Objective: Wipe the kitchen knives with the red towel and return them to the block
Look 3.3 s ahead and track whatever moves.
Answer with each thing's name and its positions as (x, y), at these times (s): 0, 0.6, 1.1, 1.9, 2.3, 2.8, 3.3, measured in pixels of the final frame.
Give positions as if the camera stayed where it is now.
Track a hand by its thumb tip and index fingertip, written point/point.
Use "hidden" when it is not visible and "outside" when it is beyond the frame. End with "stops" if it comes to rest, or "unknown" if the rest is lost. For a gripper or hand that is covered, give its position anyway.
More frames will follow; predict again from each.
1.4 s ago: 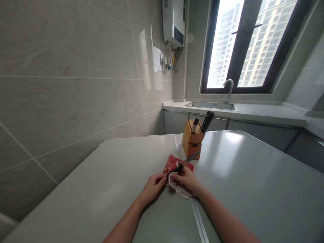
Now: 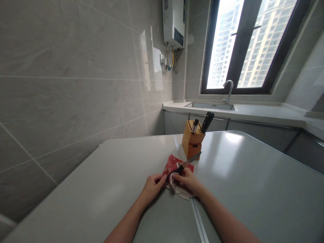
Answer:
right hand: (173, 175)/(172, 174) (173, 177)/(172, 174) (173, 177)/(172, 173) (171, 181)/(171, 174) (170, 183)/(170, 176) (170, 183)/(170, 177) (173, 175)/(173, 173)

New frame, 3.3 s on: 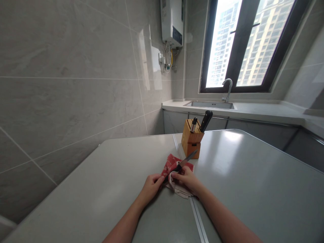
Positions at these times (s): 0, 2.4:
small black-handled knife: (180, 165) (193, 112)
left hand: (165, 175)/(162, 186) (188, 102)/(180, 112)

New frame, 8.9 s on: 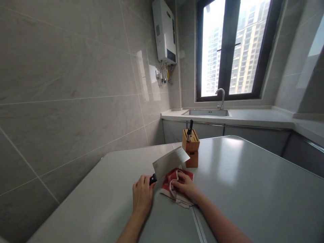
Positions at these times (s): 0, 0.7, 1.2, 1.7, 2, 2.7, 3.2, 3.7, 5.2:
black-handled cleaver: (169, 164) (170, 166) (173, 170) (173, 171) (172, 173) (176, 171) (179, 169) (180, 170) (177, 171)
left hand: (153, 182)/(153, 177) (153, 183)/(154, 179) (159, 189)/(157, 185) (163, 197)/(158, 197) (162, 197)/(160, 198) (165, 198)/(162, 198) (167, 198)/(166, 194) (166, 197)/(165, 195) (164, 196)/(161, 196)
right hand: (173, 182)/(172, 180) (179, 172)/(179, 174) (180, 172)/(182, 174) (183, 170)/(184, 173) (179, 173)/(180, 169) (177, 177)/(176, 172) (171, 184)/(169, 179) (174, 179)/(173, 175) (184, 169)/(183, 167)

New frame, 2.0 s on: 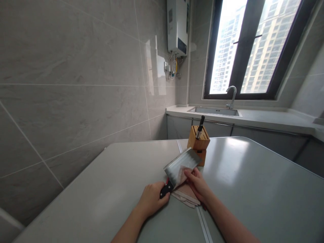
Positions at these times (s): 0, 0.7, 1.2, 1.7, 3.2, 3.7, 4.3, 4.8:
black-handled cleaver: (179, 169) (183, 168) (187, 167) (187, 167) (184, 168) stops
left hand: (167, 193)/(165, 194) (171, 195)/(167, 194) (172, 194)/(171, 191) (171, 193)/(170, 191) (169, 193)/(166, 192) (169, 193)/(167, 192) stops
right hand: (187, 171)/(187, 167) (184, 174)/(183, 169) (179, 181)/(176, 176) (182, 177)/(180, 171) (192, 167)/(191, 165) (193, 166)/(191, 164) (187, 171)/(185, 166) (186, 173)/(185, 168)

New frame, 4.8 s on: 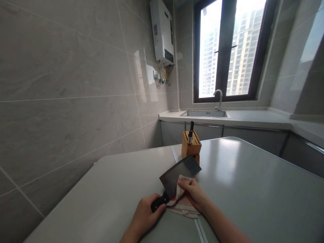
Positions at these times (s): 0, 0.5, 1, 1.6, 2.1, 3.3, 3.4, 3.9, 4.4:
red and white towel: (183, 199) (182, 198) (182, 198) (182, 200) (182, 199) (182, 200) (182, 199) (187, 193) (192, 192)
right hand: (180, 182)/(179, 177) (182, 178)/(180, 175) (182, 177)/(179, 176) (180, 183)/(178, 179) (180, 182)/(177, 180) (179, 184)/(178, 181) (180, 182)/(178, 178) (191, 171)/(190, 168) (200, 167)/(196, 165)

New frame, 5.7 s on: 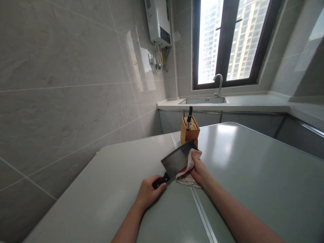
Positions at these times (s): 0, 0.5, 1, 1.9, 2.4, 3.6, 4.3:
red and white towel: (189, 171) (182, 171) (185, 177) (184, 177) (184, 177) (183, 176) (189, 171)
right hand: (193, 151)/(188, 151) (177, 170)/(175, 165) (173, 175)/(170, 169) (175, 170)/(173, 167) (175, 169)/(174, 167) (179, 164)/(178, 160) (191, 154)/(198, 150)

